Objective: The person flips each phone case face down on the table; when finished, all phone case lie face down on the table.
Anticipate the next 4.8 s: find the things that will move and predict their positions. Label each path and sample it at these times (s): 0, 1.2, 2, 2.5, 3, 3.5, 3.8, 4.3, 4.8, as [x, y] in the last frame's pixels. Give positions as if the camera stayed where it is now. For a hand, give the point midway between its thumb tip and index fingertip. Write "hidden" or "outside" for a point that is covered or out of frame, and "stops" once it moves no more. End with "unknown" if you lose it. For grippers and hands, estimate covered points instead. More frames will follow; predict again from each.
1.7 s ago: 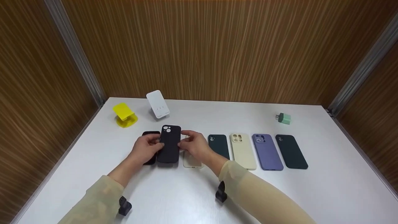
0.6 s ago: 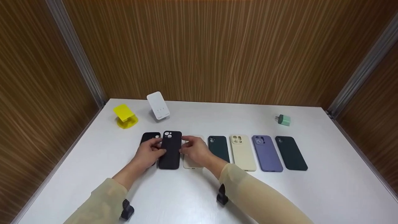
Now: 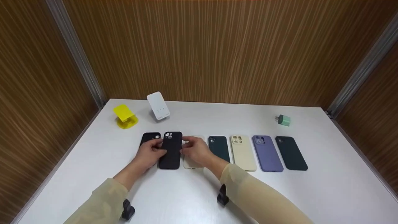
left hand: [168, 144] [150, 136] [144, 143] [145, 144] [146, 144] [146, 145] stops
right hand: [185, 143] [176, 135] [163, 140] [163, 143] [161, 143] [160, 143] [159, 141] stops

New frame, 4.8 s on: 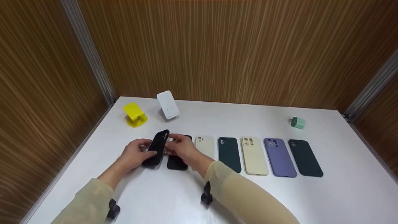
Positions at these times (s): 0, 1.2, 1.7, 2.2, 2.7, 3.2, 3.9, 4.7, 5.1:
left hand: [158, 145] [167, 144] [168, 142] [164, 142] [159, 140] [155, 135] [155, 135] [155, 141] [155, 141]

